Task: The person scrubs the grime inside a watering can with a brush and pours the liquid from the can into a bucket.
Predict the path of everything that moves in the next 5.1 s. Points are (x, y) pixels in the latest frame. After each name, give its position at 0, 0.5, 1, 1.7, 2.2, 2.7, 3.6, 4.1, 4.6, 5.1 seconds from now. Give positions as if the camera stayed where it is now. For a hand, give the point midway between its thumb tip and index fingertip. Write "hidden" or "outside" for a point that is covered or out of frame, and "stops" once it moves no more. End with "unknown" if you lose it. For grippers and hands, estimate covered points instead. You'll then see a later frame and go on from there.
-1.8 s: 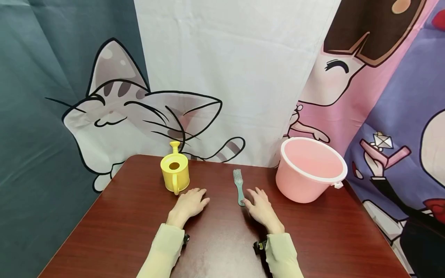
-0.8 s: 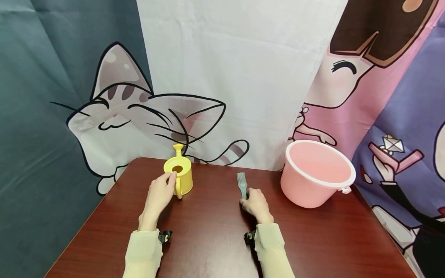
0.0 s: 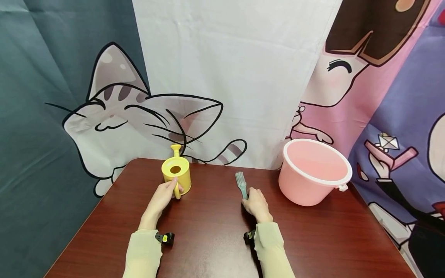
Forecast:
yellow watering can: (177, 175) (177, 174) (177, 174) (179, 174) (179, 174) (181, 173) (193, 174) (198, 175) (203, 176) (207, 179)
gray-green brush: (243, 188) (242, 188) (240, 189) (238, 186) (240, 186) (248, 173) (238, 169) (231, 178) (231, 181) (233, 185)
left hand: (178, 184) (181, 185) (184, 186) (186, 187) (183, 187) (183, 186) (194, 189) (202, 191) (206, 195) (207, 199)
right hand: (244, 200) (248, 202) (247, 202) (248, 196) (247, 194) (250, 184) (245, 183) (239, 186) (240, 188) (241, 190)

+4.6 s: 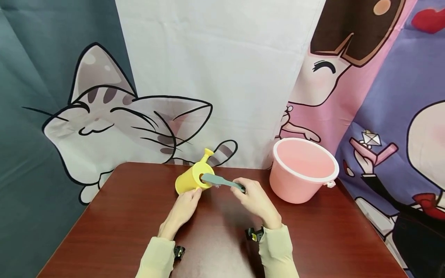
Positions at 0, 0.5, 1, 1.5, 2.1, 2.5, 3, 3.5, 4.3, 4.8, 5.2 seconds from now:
yellow watering can: (194, 178) (198, 181) (202, 182) (204, 184) stops
gray-green brush: (222, 181) (225, 185) (222, 187) (218, 191) (220, 193) stops
left hand: (197, 197) (199, 201) (203, 204) (205, 205) stops
right hand: (231, 189) (232, 191) (225, 193) (216, 192) (219, 195) (221, 196) stops

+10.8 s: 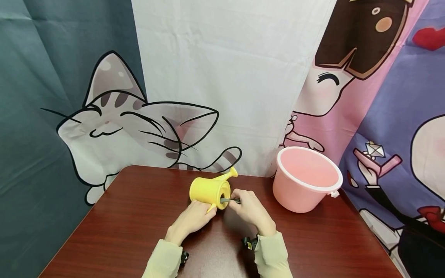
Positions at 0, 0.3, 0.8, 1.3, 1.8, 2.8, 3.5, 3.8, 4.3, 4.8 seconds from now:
right hand: (230, 204) (227, 204) (221, 203) (222, 205) (227, 204) (221, 204) (227, 204) (230, 204) (228, 203) (221, 205)

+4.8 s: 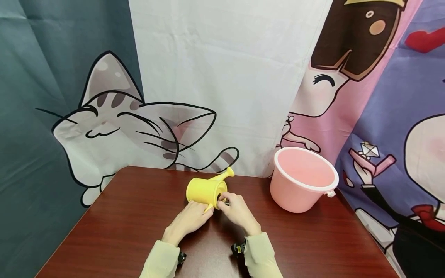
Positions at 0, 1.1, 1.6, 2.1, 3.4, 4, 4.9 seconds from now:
right hand: (218, 205) (228, 203) (222, 204) (219, 205) (219, 203) (221, 202) (224, 201)

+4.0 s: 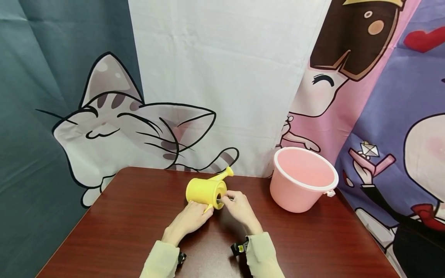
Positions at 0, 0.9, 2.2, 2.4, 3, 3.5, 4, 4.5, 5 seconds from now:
right hand: (221, 202) (224, 201) (229, 200) (228, 200) (219, 202) (225, 199) (229, 199) (220, 200) (220, 199)

